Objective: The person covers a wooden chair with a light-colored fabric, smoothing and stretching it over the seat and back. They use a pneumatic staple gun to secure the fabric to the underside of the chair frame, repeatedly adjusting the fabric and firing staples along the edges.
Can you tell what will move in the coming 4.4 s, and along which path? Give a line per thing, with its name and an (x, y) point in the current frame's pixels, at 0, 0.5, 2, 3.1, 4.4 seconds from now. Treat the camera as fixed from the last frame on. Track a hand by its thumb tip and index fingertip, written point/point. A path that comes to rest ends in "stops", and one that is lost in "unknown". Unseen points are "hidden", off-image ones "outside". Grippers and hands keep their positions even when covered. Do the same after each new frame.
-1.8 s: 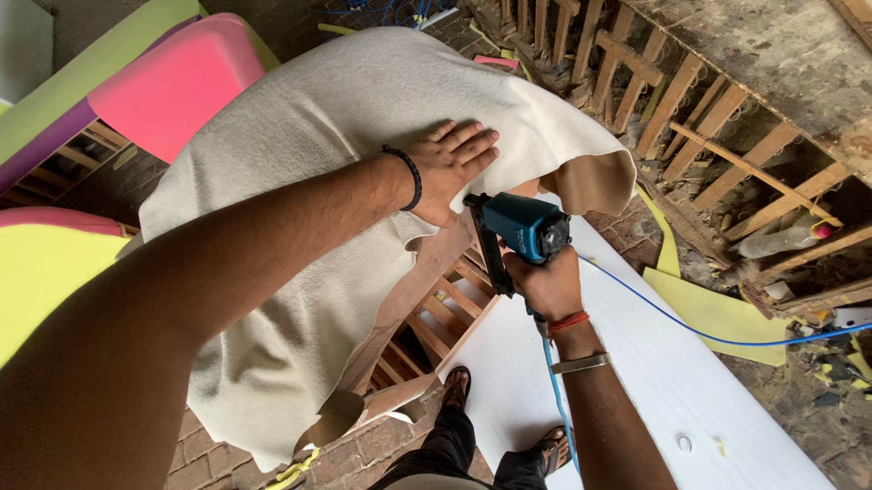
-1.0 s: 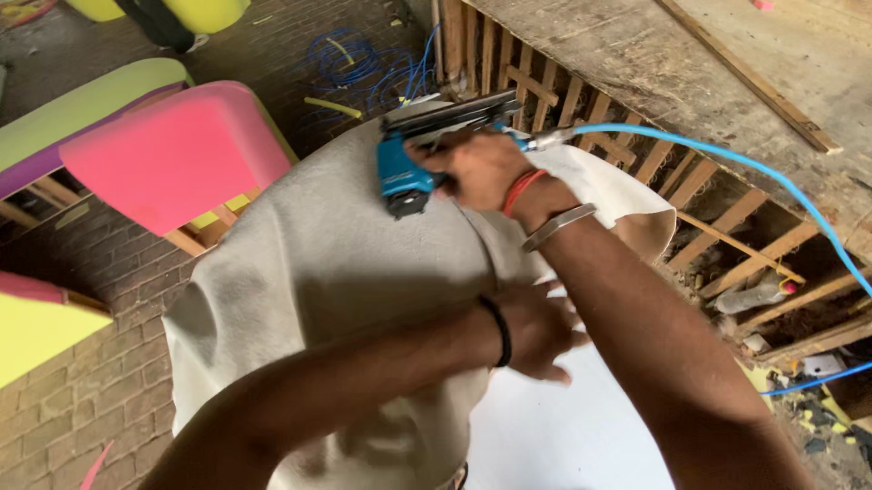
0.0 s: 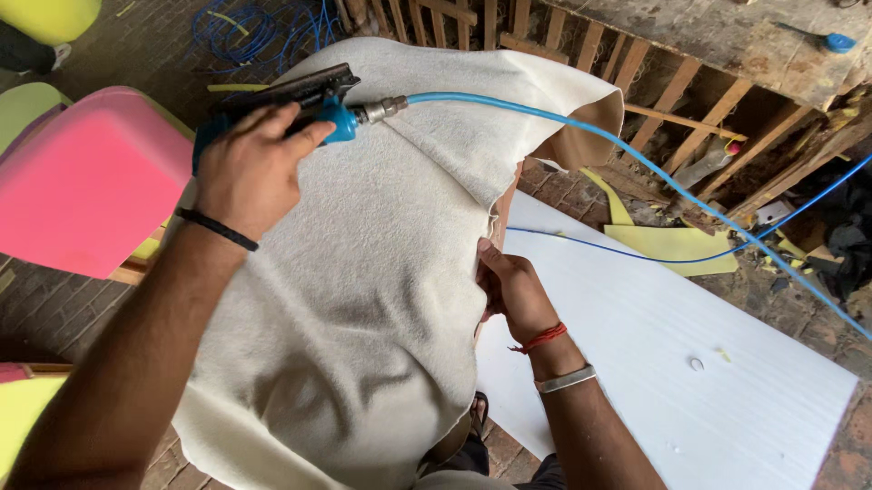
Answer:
blue pneumatic staple gun: (279, 120) (261, 121) stops
light beige upholstery fabric: (368, 245) (367, 258) (354, 231) (346, 228) (356, 219)
left hand: (314, 158)/(346, 126) (481, 214)/(473, 205) (494, 226)/(476, 232) (491, 214)/(475, 216) (490, 220)/(472, 223)
right hand: (486, 244)/(479, 278) (473, 252)/(464, 264) (479, 241)/(465, 230) (468, 253)/(455, 258) (451, 271)/(468, 287)

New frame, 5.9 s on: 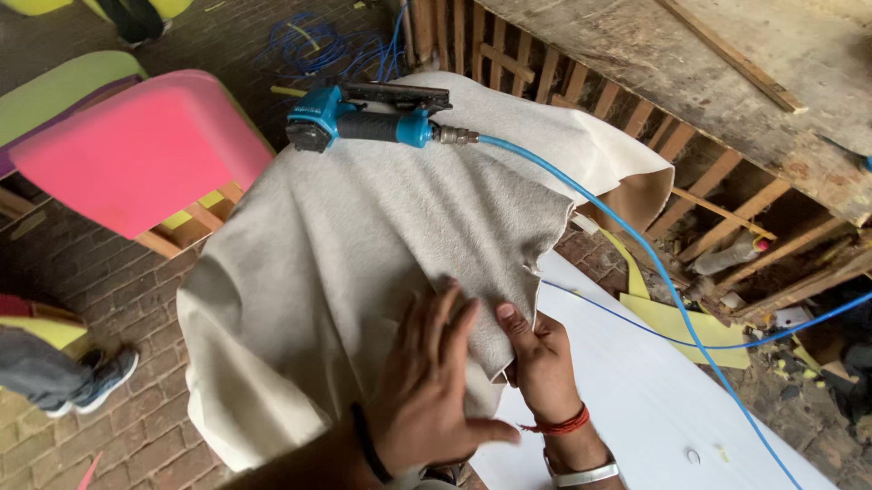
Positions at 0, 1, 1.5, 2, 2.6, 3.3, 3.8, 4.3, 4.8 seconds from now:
blue pneumatic staple gun: (365, 120) (365, 120) (365, 120) (365, 120) (365, 120) (365, 120) (365, 120) (397, 117) (626, 184)
light beige upholstery fabric: (388, 245) (419, 255) (429, 235) (411, 238) (426, 243) (428, 258) (418, 239) (398, 251) (406, 248)
left hand: (503, 391)/(463, 286) (471, 390)/(471, 394) (483, 302)/(496, 245) (480, 298)/(477, 300) (474, 335)/(462, 336) (497, 225)/(507, 171) (516, 275)/(508, 204) (528, 270)/(520, 227) (538, 276)/(526, 195)
right hand: (506, 307)/(495, 337) (518, 269)/(502, 282) (491, 263)/(477, 276) (539, 193)/(509, 237) (526, 244)/(515, 275) (519, 262)/(510, 290) (510, 283)/(498, 304) (406, 170)/(407, 113) (589, 241)/(604, 168)

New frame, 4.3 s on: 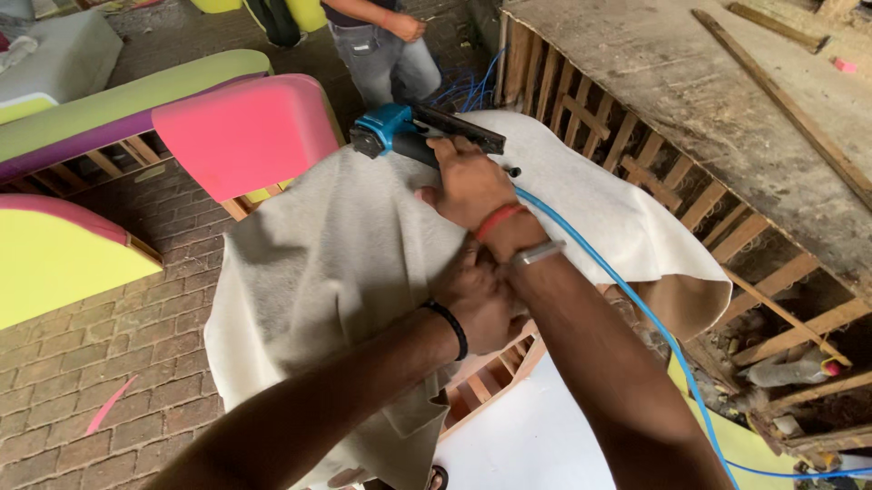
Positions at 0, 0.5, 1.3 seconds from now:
blue pneumatic staple gun: (420, 140) (607, 243) (555, 375)
left hand: (523, 319)/(528, 274) (531, 327)/(538, 243) (498, 335)/(521, 246)
right hand: (428, 192)/(441, 141) (584, 304)/(615, 232) (535, 401)/(542, 380)

